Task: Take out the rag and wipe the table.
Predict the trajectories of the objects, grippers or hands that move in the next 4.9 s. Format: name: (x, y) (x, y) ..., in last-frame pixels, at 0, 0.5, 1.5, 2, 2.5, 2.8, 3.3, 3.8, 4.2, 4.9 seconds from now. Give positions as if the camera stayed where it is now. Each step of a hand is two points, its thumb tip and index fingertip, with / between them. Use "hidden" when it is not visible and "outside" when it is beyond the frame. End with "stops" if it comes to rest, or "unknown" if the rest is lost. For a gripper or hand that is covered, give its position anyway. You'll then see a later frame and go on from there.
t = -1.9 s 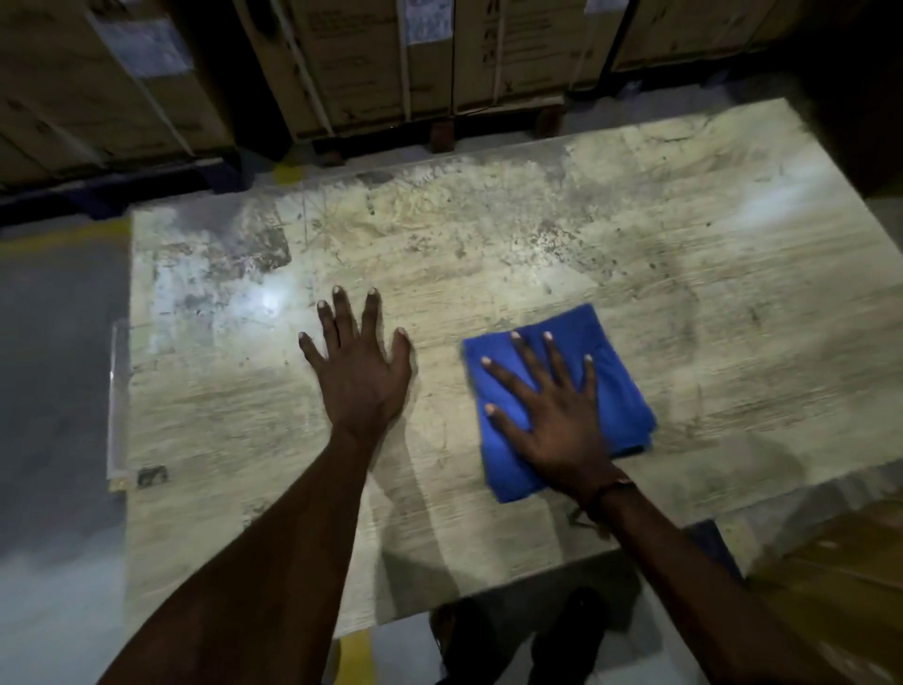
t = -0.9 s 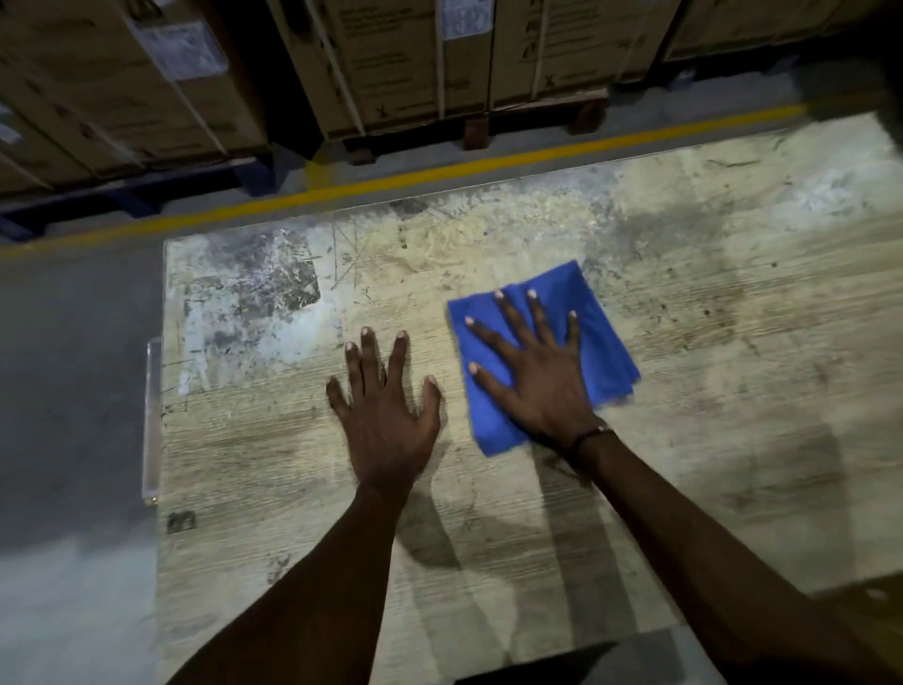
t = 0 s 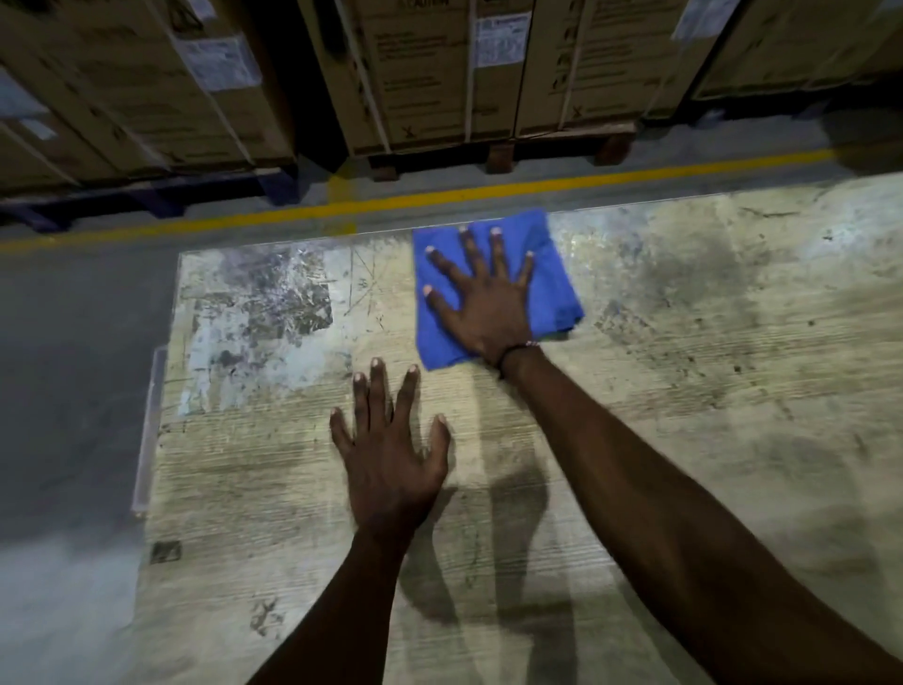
blue cloth rag: (494, 288) (535, 284) (567, 315) (568, 355) (559, 414) (595, 558) (504, 634) outside (322, 666) (423, 501)
left hand: (437, 422)/(408, 371) (436, 419)/(407, 369) (436, 418)/(406, 370) (436, 421)/(405, 371) (436, 424)/(407, 373) (384, 479)/(363, 424) (258, 573)/(229, 515) (214, 637)/(186, 569) (210, 626)/(189, 558) (233, 421)/(216, 373)
right hand: (433, 295)/(441, 256) (468, 289)/(481, 251) (498, 318)/(511, 277) (497, 356)/(511, 312) (487, 410)/(504, 363) (519, 542)/(535, 485) (426, 625)/(441, 558) outside/(344, 634) (246, 670)/(259, 601) (355, 493)/(375, 438)

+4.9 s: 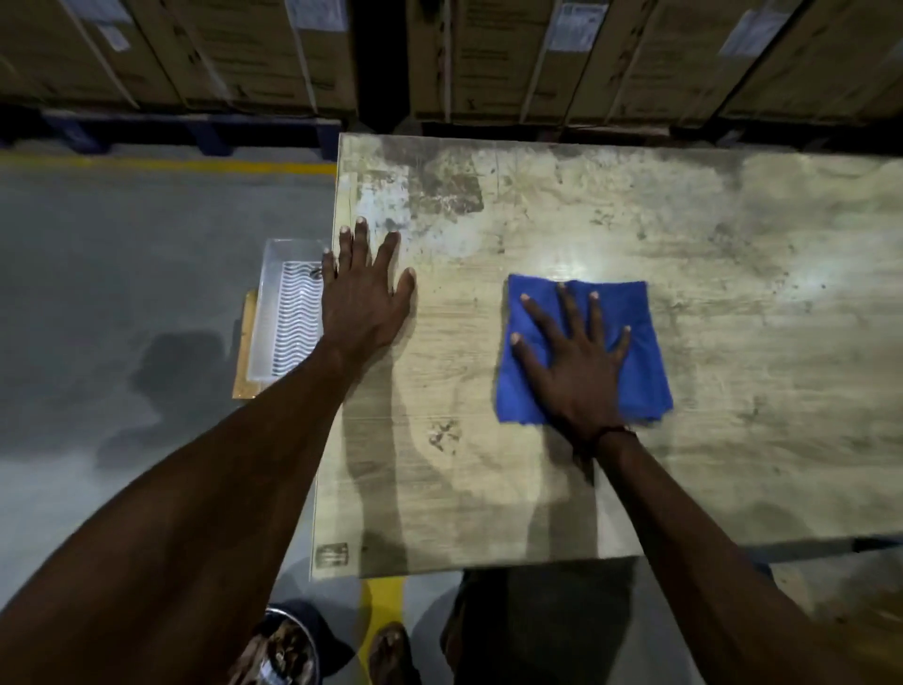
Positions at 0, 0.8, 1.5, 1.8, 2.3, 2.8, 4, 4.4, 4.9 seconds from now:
blue cloth rag: (583, 350) (491, 227) (536, 180) (489, 200) (482, 181) (425, 170) (415, 492) (460, 537) (465, 532)
left hand: (407, 272)/(387, 232) (412, 225)/(394, 187) (415, 220)/(395, 182) (414, 223)/(393, 184) (408, 207)/(381, 175) (376, 189)/(341, 169) (315, 426)/(329, 385) (353, 434)/(355, 384) (397, 399)/(396, 352)
right hand: (519, 342)/(534, 299) (433, 231)/(440, 194) (483, 179)/(491, 150) (436, 205)/(440, 170) (426, 182)/(433, 152) (366, 172)/(367, 141) (335, 514)/(328, 467) (394, 575)/(377, 523) (410, 601)/(382, 553)

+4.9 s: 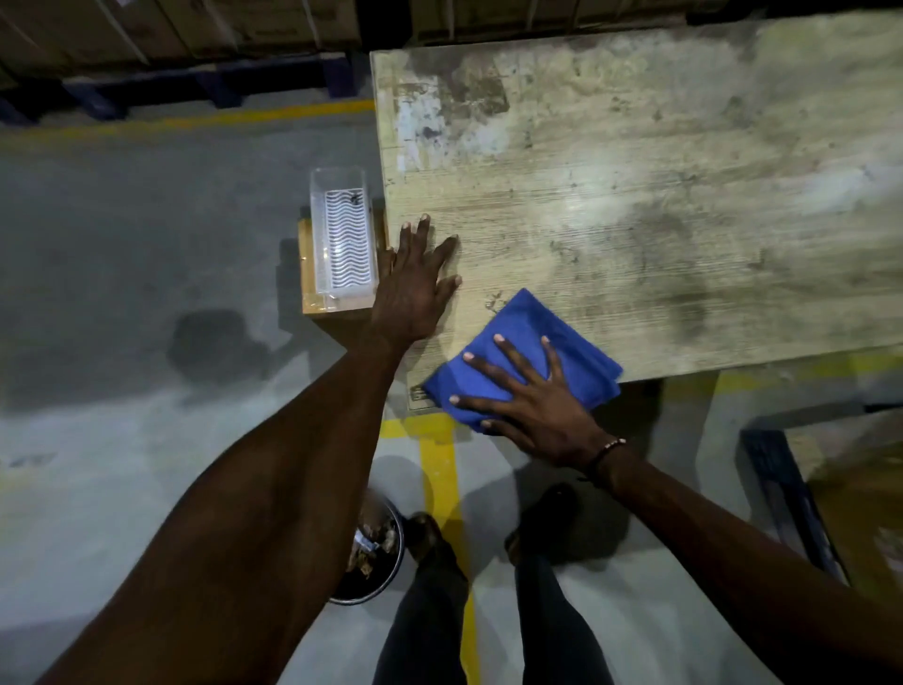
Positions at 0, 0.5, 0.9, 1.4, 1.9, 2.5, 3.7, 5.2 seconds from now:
blue cloth rag: (522, 366) (563, 361) (670, 342) (778, 323) (901, 304) outside outside outside
left hand: (456, 275)/(448, 239) (472, 277)/(464, 240) (561, 291)/(558, 249) (670, 273)/(669, 235) (815, 242)/(818, 207) outside outside outside
right hand: (485, 419)/(460, 387) (509, 366)/(517, 327) (643, 319)/(673, 300) (767, 297)/(794, 293) (899, 277)/outside outside outside outside

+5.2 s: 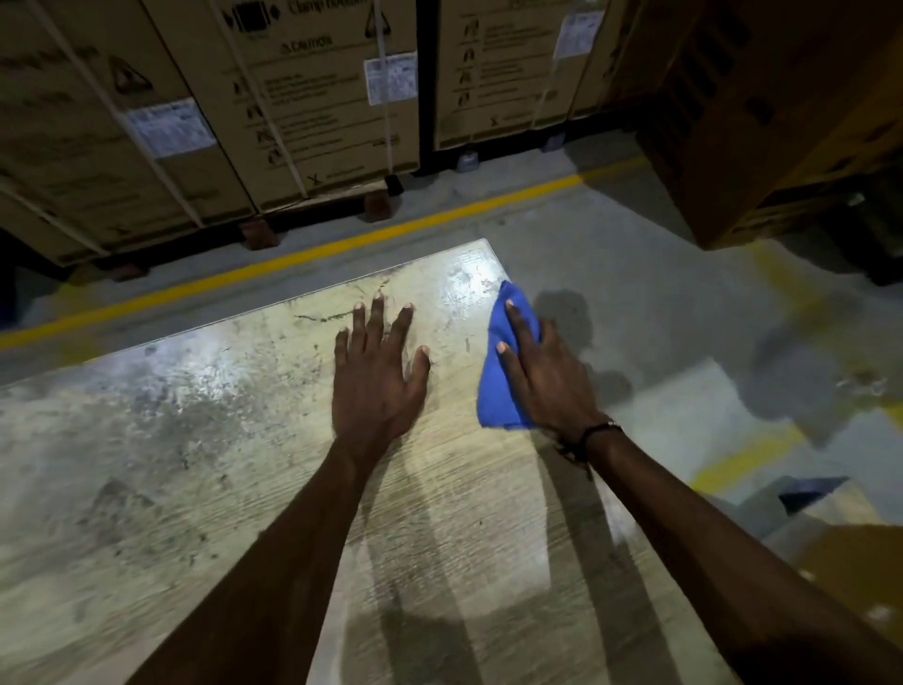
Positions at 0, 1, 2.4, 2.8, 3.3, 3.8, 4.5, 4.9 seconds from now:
blue cloth rag: (515, 360) (342, 316) outside outside outside outside outside outside
left hand: (420, 348)/(402, 305) (113, 433)/(90, 392) outside outside outside outside outside outside
right hand: (504, 343)/(514, 303) (268, 307)/(288, 298) outside outside outside outside outside outside

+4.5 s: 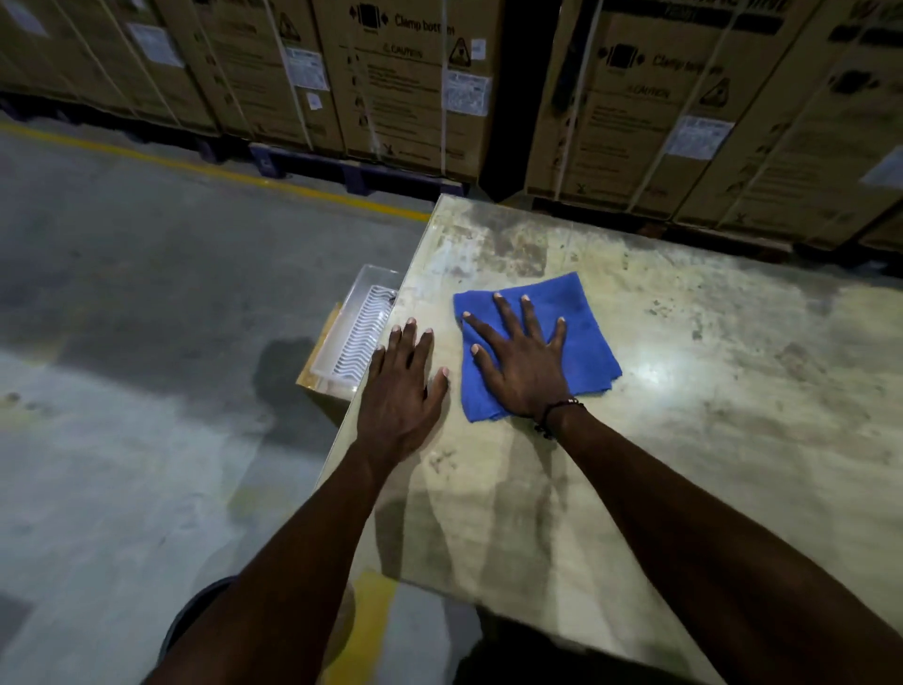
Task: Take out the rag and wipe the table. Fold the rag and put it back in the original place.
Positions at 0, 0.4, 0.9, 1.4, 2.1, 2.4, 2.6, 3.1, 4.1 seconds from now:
blue cloth rag: (533, 347) (530, 467) (489, 480) (641, 494) outside outside outside hidden hidden
left hand: (440, 370)/(424, 333) (413, 409)/(404, 372) (415, 411)/(404, 373) (425, 416)/(405, 372) (430, 548)/(448, 496) (491, 665)/(581, 630) (731, 673)/(739, 610) unknown
right hand: (479, 347)/(475, 314) (471, 467)/(466, 423) (432, 471)/(438, 426) (580, 455)/(603, 420) (543, 662)/(522, 634) outside/(608, 628) (848, 669)/(711, 610) unknown

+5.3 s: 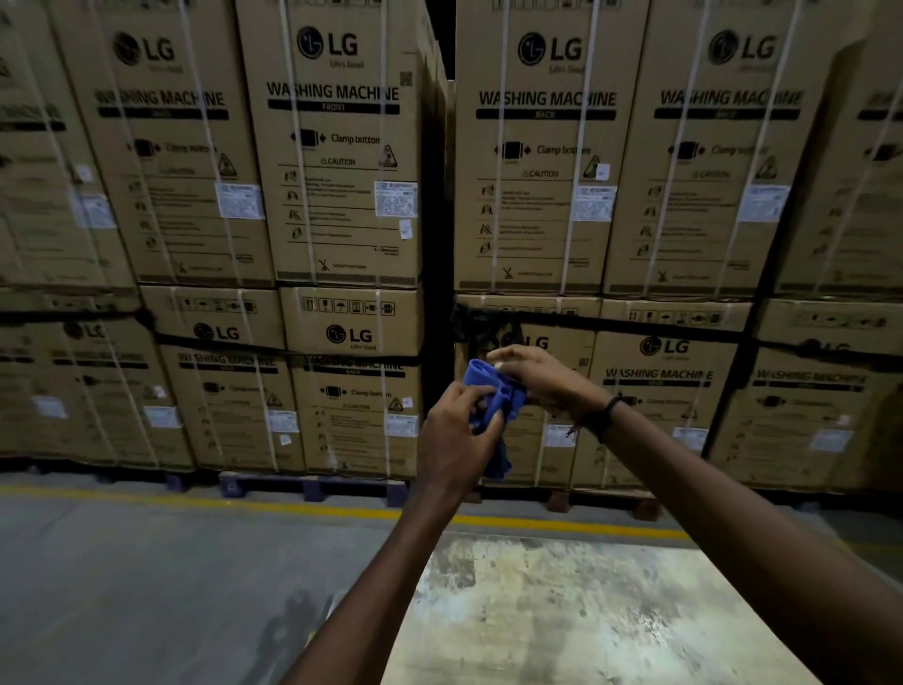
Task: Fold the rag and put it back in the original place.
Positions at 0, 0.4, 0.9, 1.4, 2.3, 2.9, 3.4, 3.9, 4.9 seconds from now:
blue cloth rag: (491, 412) (494, 396) (501, 409) (494, 399) (417, 511) outside outside (295, 616) (336, 659)
left hand: (499, 412)/(494, 392) (499, 430)/(493, 369) (498, 399)/(455, 360) (502, 401)/(475, 363) (408, 528)/(388, 470) outside outside/(189, 643) (273, 653)/(287, 594) outside/(335, 639)
right hand: (499, 373)/(488, 365) (488, 363)/(492, 343) (502, 353)/(494, 330) (487, 331)/(502, 303) (420, 516)/(409, 452) outside/(163, 659) outside/(238, 625) (301, 644)/(319, 582) outside/(339, 648)

